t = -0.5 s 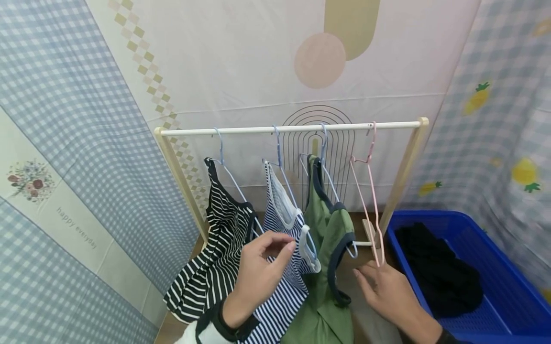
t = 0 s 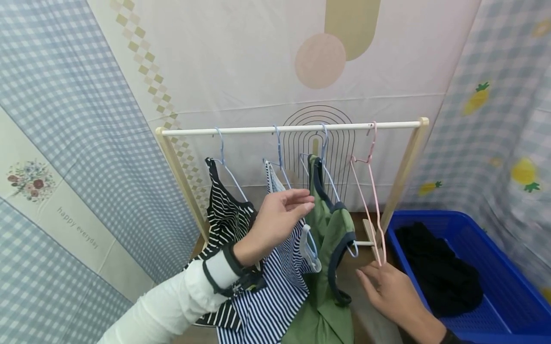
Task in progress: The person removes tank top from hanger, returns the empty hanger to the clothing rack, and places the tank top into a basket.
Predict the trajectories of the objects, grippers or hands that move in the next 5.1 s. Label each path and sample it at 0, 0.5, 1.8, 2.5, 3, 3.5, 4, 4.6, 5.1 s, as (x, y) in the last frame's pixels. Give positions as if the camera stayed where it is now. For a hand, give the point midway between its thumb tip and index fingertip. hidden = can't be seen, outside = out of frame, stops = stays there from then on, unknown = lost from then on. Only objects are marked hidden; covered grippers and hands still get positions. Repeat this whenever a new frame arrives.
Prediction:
green tank top with dark trim: (325, 266) (325, 266) (325, 266) (325, 265) (325, 263) (328, 258) (330, 269) (334, 280) (334, 282)
light blue hanger: (330, 185) (330, 185) (329, 185) (329, 184) (330, 181) (333, 169) (337, 181) (336, 205) (336, 210)
left hand: (314, 198) (329, 187) (335, 183) (334, 182) (335, 177) (337, 165) (342, 175) (344, 203) (343, 207)
right hand: (360, 276) (361, 276) (360, 279) (362, 279) (363, 278) (366, 275) stops

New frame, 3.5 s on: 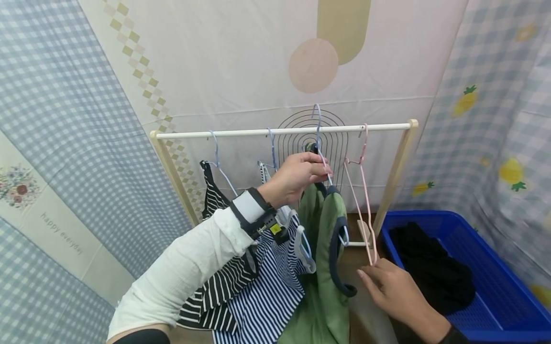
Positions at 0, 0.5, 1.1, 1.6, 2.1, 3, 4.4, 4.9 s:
green tank top with dark trim: (322, 258) (324, 269) (328, 280) (328, 282) (328, 282) (329, 284) stops
light blue hanger: (326, 170) (330, 182) (330, 205) (330, 210) stops
left hand: (330, 167) (335, 176) (336, 203) (336, 207) (334, 208) (338, 211) (336, 210) (333, 209)
right hand: (360, 274) (367, 277) (362, 278) (363, 276) (364, 274) (396, 225) (350, 255) (348, 258)

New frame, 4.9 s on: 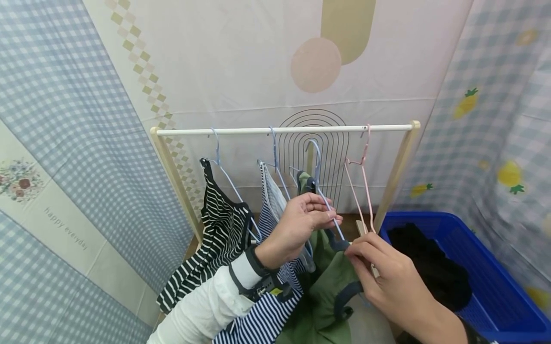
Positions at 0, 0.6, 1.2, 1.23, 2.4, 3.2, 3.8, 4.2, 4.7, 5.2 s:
green tank top with dark trim: (328, 288) (328, 289) (330, 291) (331, 291) (319, 295) (320, 292) (321, 295) (325, 295) stops
light blue hanger: (330, 213) (328, 213) (327, 210) (327, 210) (321, 224) (323, 240) (324, 245) (325, 250) (325, 254) (324, 255)
left hand: (334, 209) (332, 206) (329, 200) (329, 200) (325, 211) (330, 230) (329, 235) (329, 241) (331, 246) (330, 248)
right hand: (350, 259) (355, 272) (364, 290) (364, 291) (346, 287) (337, 270) (336, 266) (329, 238) (328, 226) (328, 226)

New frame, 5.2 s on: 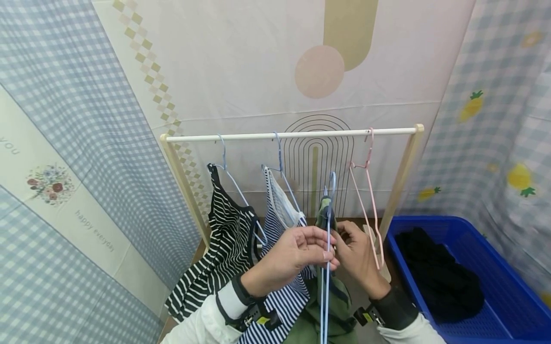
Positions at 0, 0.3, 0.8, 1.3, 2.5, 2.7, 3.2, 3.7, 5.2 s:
green tank top with dark trim: (331, 296) (331, 296) (329, 294) (329, 290) (329, 301) (331, 307) (328, 308) (328, 309) (326, 312)
light blue hanger: (328, 257) (328, 258) (326, 260) (324, 262) (318, 251) (320, 251) (322, 250) (322, 250) (333, 207)
left hand: (334, 250) (334, 252) (333, 255) (332, 257) (324, 251) (326, 250) (327, 250) (328, 249) (340, 191)
right hand: (333, 229) (335, 225) (337, 215) (339, 209) (341, 255) (336, 274) (335, 288) stops

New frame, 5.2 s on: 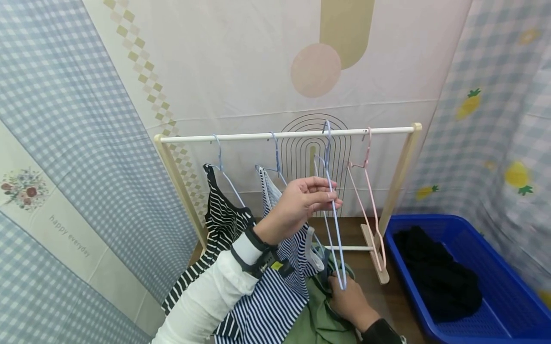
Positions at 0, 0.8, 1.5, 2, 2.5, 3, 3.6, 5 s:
green tank top with dark trim: (325, 312) (322, 311) (320, 312) (320, 312) (320, 313) (321, 312) (321, 311) (338, 296)
left hand: (338, 192) (334, 181) (333, 185) (325, 183) (302, 204) (287, 249) (288, 258) (287, 264)
right hand: (335, 290) (333, 293) (334, 293) (334, 293) (335, 293) (332, 290) (334, 289) (375, 274)

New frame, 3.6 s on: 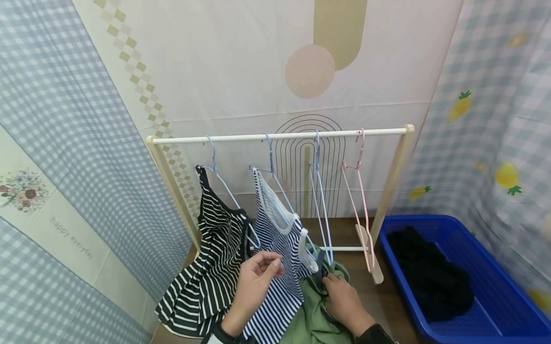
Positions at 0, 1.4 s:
green tank top with dark trim: (316, 312) (333, 297)
right hand: (329, 290) (369, 274)

